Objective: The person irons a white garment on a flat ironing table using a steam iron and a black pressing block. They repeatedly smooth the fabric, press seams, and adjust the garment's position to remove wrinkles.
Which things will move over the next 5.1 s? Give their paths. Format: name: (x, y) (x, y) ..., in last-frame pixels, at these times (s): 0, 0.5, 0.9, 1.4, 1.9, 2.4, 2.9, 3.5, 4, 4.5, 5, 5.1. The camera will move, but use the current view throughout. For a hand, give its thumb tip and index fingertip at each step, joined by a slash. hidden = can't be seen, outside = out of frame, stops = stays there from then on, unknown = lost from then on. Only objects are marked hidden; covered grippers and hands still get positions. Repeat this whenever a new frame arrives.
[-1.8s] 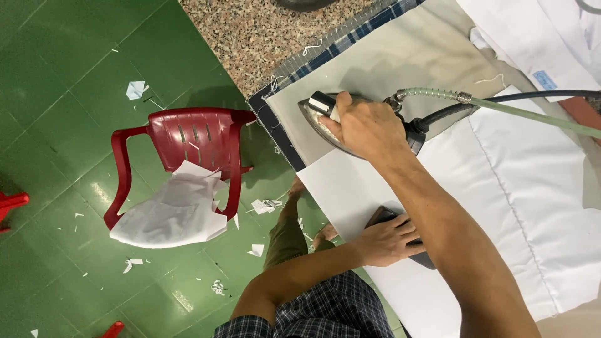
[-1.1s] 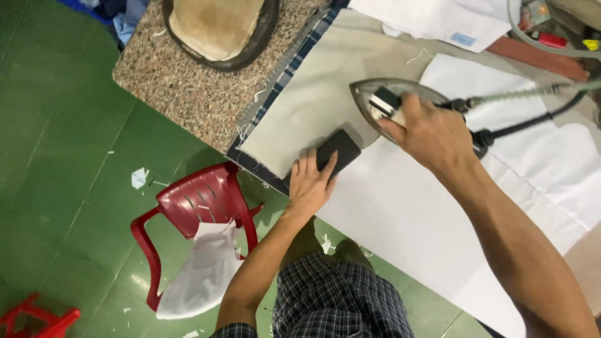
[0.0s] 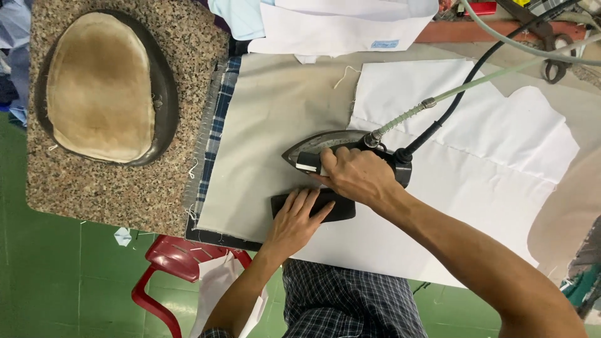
steam iron: (346, 160) (342, 148) (353, 159) (445, 215) (563, 254) (590, 241) (594, 233) outside outside (417, 247) (362, 180) (385, 188)
black pressing block: (314, 206) (313, 206) (330, 233) (355, 201) (391, 183) (429, 197) (484, 226) (556, 199) (441, 217) (309, 252) (307, 253) (325, 246)
left hand: (323, 215)/(335, 202) (328, 219)/(331, 198) (340, 242)/(336, 224) (363, 209)/(362, 189) (398, 191)/(404, 172) (433, 206)/(443, 189) (479, 239)/(502, 227) (557, 216)/(575, 204) (444, 227)/(457, 211) (320, 254)/(310, 245) (318, 262)/(311, 249) (331, 256)/(331, 240)
right hand: (317, 175)/(330, 153) (314, 161)/(331, 140) (321, 162)/(329, 142) (427, 197)/(439, 199) (569, 234)/(569, 236) (591, 228)/(596, 222) (589, 221)/(594, 215) outside outside (389, 257)/(403, 243) (337, 175)/(355, 165) (365, 174)/(380, 169)

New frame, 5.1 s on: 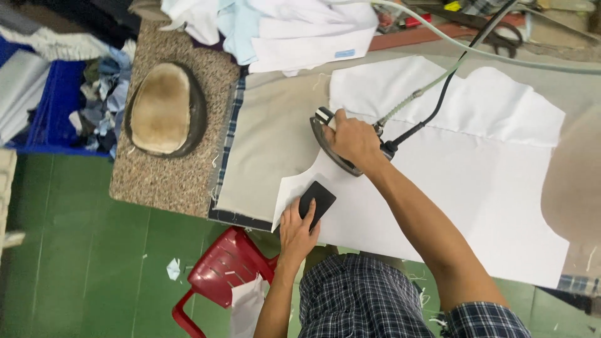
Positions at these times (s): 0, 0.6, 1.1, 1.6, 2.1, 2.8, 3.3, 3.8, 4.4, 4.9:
steam iron: (347, 143) (513, 226) (566, 213) (569, 208) (569, 209) outside (557, 197) (345, 174) (386, 174) (545, 257)
black pressing block: (311, 207) (413, 170) (439, 154) (446, 156) (450, 171) (541, 186) (368, 172) (300, 211) (329, 193) (436, 211)
left hand: (319, 218)/(315, 200) (415, 183)/(422, 163) (441, 170)/(447, 150) (447, 172)/(455, 152) (446, 188)/(463, 168) (534, 206)/(557, 194) (376, 182)/(375, 163) (311, 218)/(300, 205) (338, 202)/(336, 183) (430, 224)/(453, 212)
right hand: (327, 130)/(341, 128) (505, 205)/(521, 211) (579, 191)/(594, 204) (583, 183)/(596, 196) (581, 182)/(596, 197) outside (541, 186)/(561, 190) (318, 182)/(332, 172) (365, 159)/(382, 159) (542, 244)/(556, 244)

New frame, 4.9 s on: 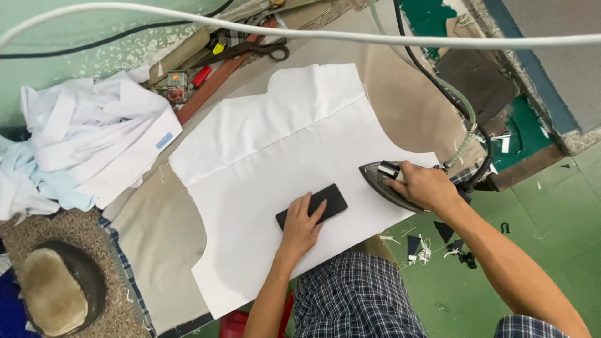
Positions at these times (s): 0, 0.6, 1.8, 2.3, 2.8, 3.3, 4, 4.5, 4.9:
steam iron: (406, 186) (418, 82) stops
black pressing block: (312, 209) (383, 163) (157, 260) stops
white shirt panel: (296, 183) (296, 183) (297, 176) (294, 188) (299, 198) (300, 197) (300, 198) (295, 196) (295, 196)
left hand: (321, 220)/(326, 200) (388, 175)/(395, 155) (244, 231)/(218, 222) (245, 263)/(221, 254) (264, 261)/(239, 250) (277, 250)/(254, 235) (264, 240)/(239, 229) (262, 240)/(235, 233) (398, 192)/(376, 170)
right hand: (390, 182)/(404, 172) (406, 62)/(424, 50) (321, 200)/(319, 173) (319, 223)/(319, 196) (332, 229)/(330, 202) (327, 229)/(321, 204) (335, 206)/(331, 183) (423, 132)/(434, 110) (430, 73)/(438, 65)

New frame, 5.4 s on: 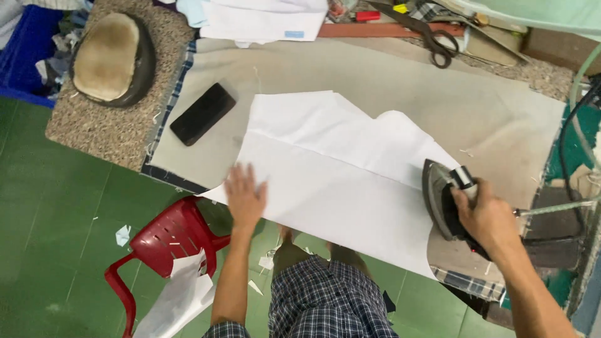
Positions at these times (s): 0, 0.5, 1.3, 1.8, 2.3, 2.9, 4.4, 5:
steam iron: (455, 205) (280, 192) (247, 155) (343, 183) (423, 209) (474, 237) (521, 199) (521, 199)
black pressing block: (203, 114) (205, 110) (208, 195) (257, 160) (319, 171) (381, 193) (214, 139) (205, 127)
left hand: (266, 183)/(250, 167) (213, 125)/(196, 99) (209, 210)/(205, 188) (251, 173)/(266, 149) (309, 185)/(330, 162) (371, 207)/(392, 185) (220, 154)/(214, 135) (285, 186)/(274, 159)
right hand: (456, 192)/(472, 182) (251, 199)/(264, 180) (216, 151)/(235, 145) (317, 180)/(334, 174) (401, 207)/(418, 203) (464, 228)/(479, 226) (355, 220)/(373, 204) (344, 215)/(355, 195)

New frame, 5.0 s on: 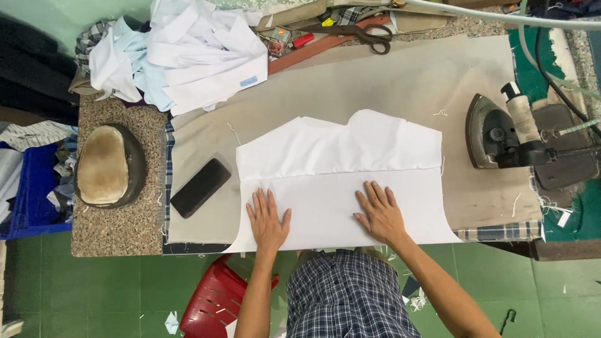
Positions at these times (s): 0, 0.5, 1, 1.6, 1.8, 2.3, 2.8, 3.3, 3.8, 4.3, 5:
white shirt panel: (340, 185) (343, 191) (341, 193) (341, 193) (341, 195) (343, 194) (342, 191) (338, 194) (342, 212) stops
left hand: (290, 210)/(270, 191) (303, 199)/(289, 178) (305, 189)/(292, 170) (304, 190)/(290, 170) (299, 190)/(281, 171) (289, 216)/(277, 196) (311, 266)/(303, 243) (335, 201)/(330, 179) (346, 177)/(343, 165) (310, 113)/(294, 97) (353, 154)/(349, 152)
right hand: (354, 214)/(356, 192) (356, 203)/(351, 183) (384, 112)/(390, 97) (370, 130)/(372, 129) (370, 162)/(373, 161) (385, 240)/(388, 231) (394, 259)/(395, 235) (389, 147)/(391, 134) (383, 214)/(386, 214) (383, 210)/(384, 207) (382, 216)/(380, 213)

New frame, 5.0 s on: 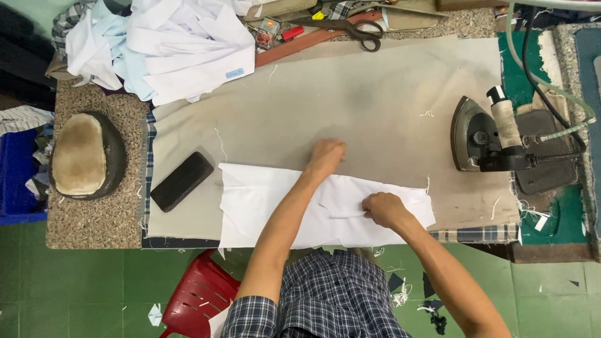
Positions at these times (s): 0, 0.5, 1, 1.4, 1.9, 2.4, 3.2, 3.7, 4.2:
white shirt panel: (326, 207) (324, 189) stops
left hand: (341, 150)/(338, 148) (233, 175)/(216, 162) (229, 170)/(217, 153) (224, 165)/(195, 152) (302, 209)/(293, 188) (271, 227)/(254, 209) (274, 199)/(257, 180) (291, 194)/(273, 173) (395, 198)/(379, 172)
right hand: (368, 214)/(366, 210) (380, 144)/(385, 129) (391, 192)/(403, 172) (389, 203)/(403, 185) (346, 207)/(348, 187) (388, 224)/(398, 204) (393, 187)/(402, 169) (488, 126)/(501, 110) (481, 119)/(505, 92)

